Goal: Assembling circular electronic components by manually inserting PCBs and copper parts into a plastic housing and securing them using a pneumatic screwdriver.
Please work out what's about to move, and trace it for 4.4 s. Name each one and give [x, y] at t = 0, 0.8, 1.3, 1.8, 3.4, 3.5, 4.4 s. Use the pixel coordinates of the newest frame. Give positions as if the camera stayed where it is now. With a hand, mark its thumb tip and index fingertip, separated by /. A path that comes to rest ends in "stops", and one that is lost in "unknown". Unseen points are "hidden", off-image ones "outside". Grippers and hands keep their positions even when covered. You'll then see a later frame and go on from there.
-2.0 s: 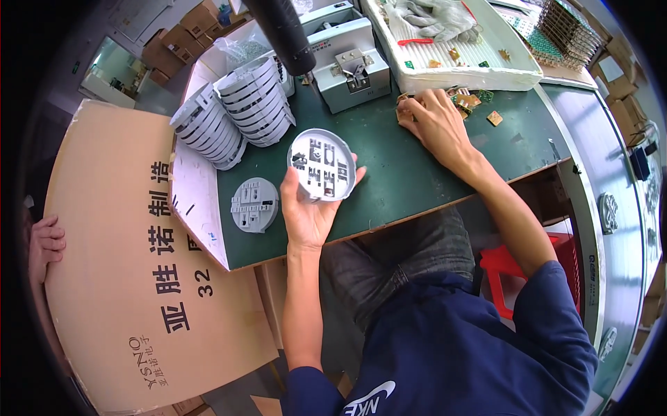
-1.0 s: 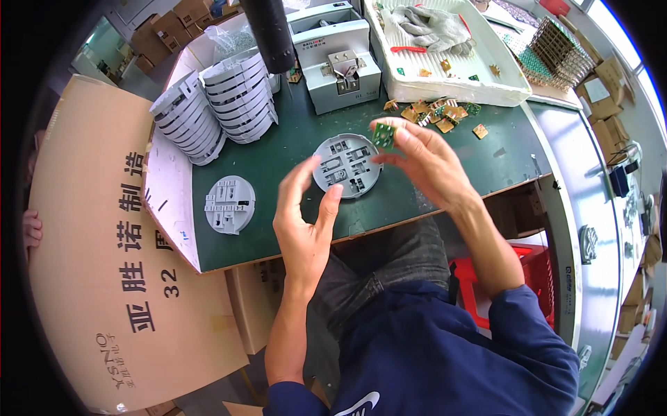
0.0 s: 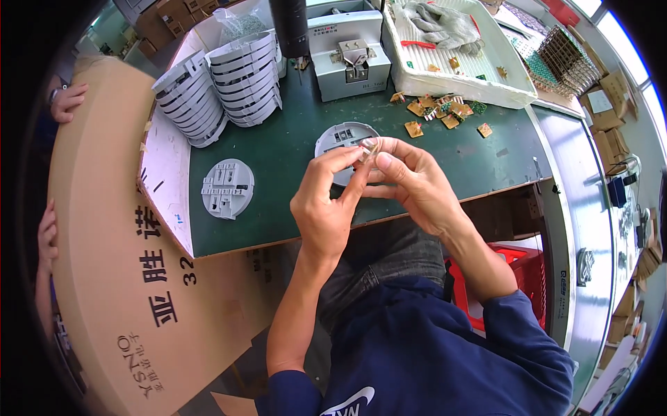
small green and brown circuit board: [371, 152] [385, 162] [376, 166] [351, 130] [344, 133] stops
black pneumatic screwdriver: [291, 25] [291, 25] [291, 25] [291, 25] [291, 25] [291, 25] [356, 18]
left hand: [365, 164]/[351, 148] [369, 174]/[369, 161] [368, 176]/[364, 161] [380, 180]/[326, 126] [376, 179]/[326, 130] [376, 179]/[324, 130] [378, 180]/[334, 138]
right hand: [380, 155]/[362, 143] [388, 175]/[371, 147] [377, 184]/[362, 150] [359, 135]/[350, 117] [379, 139]/[343, 135] [379, 138]/[343, 136] outside

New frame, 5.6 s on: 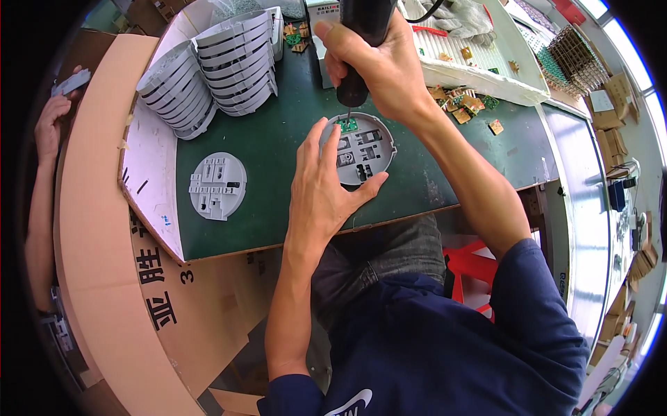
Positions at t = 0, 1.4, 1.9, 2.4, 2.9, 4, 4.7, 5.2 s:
round grey plastic housing: [360, 149] [348, 152] [400, 126] [588, 209] [602, 279] stops
round grey plastic housing: [218, 185] [240, 178] [254, 175] [288, 178] [319, 145] [375, 163] stops
small green and brown circuit board: [422, 123] [422, 123] [422, 123] [422, 123] [422, 123] [415, 124] [394, 138] [401, 142]
black pneumatic screwdriver: [362, 47] outside stops
left hand: [383, 176]/[333, 128] [274, 207]/[215, 160] [256, 214]/[229, 158] [302, 211]/[293, 151] [282, 123]/[298, 137] [403, 133]/[393, 124] [376, 142]/[377, 131] [386, 154]/[385, 140]
right hand: [314, 23]/[320, 9] [333, 37]/outside [410, 142]/[408, 126] [599, 213]/[596, 211] [429, 142]/[439, 113] [408, 133]/[398, 93] [400, 153]/[382, 127] [404, 160]/[387, 129]

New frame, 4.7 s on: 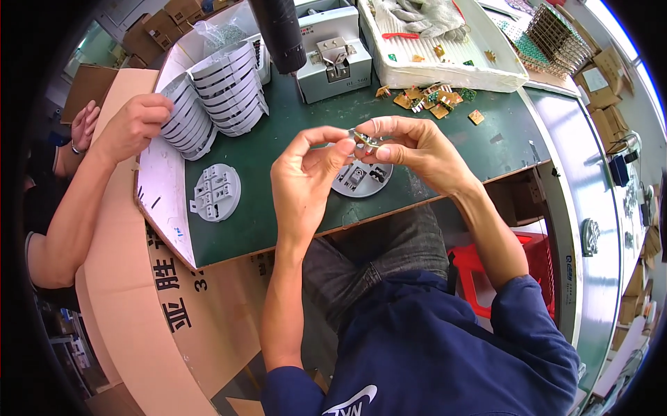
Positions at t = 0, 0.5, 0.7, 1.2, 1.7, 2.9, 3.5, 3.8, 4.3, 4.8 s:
small green and brown circuit board: [366, 139] [373, 142] [369, 142] [363, 135] [339, 142] stops
black pneumatic screwdriver: [279, 34] [279, 34] [279, 34] [279, 34] [279, 34] [279, 34] [279, 34] [264, 37] [330, 11] [332, 28]
left hand: [350, 146]/[352, 136] [360, 155]/[358, 142] [360, 158]/[358, 144] [358, 168]/[331, 137] [381, 188]/[323, 136] [375, 192]/[330, 149] stops
right hand: [375, 152]/[359, 132] [379, 158]/[363, 132] [377, 159]/[362, 135] [371, 151]/[360, 129] [353, 144]/[335, 132] [380, 153]/[350, 141] [377, 153]/[349, 140] outside outside outside

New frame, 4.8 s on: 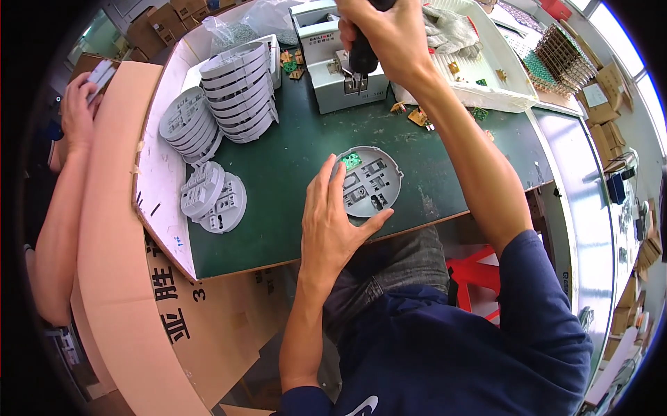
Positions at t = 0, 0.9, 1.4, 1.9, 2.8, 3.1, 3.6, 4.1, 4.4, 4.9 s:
round grey plastic housing: [368, 182] [369, 182] [369, 183] [369, 180] [355, 185] [469, 133] [587, 215] [590, 237] stops
round grey plastic housing: [202, 188] [202, 188] [202, 188] [202, 188] [209, 184] [209, 177] [330, 177] [343, 174] [356, 172] [357, 167]
small green and brown circuit board: [489, 135] [489, 135] [489, 135] [489, 135] [489, 135] [489, 135] [489, 135] [489, 135] [491, 136] [394, 177]
black pneumatic screwdriver: [366, 40] [360, 79] [354, 86] [347, 86] [275, 16] stops
left hand: [387, 210]/[340, 165] [387, 208]/[342, 162] [386, 208]/[343, 161] [387, 207]/[344, 161] [234, 182]/[186, 170] [235, 180]/[189, 165] [281, 154]/[332, 149] [320, 145]/[331, 161] [335, 147]/[328, 149] [363, 168]/[392, 167]
right hand: outside [315, 65]/[316, 30] [311, 74]/[318, 61] [298, 90]/[320, 88] [376, 211]/[348, 174] [478, 146]/[472, 129] [598, 211]/[594, 208] [482, 146]/[494, 130] [480, 138]/[486, 125] [384, 195]/[386, 157]

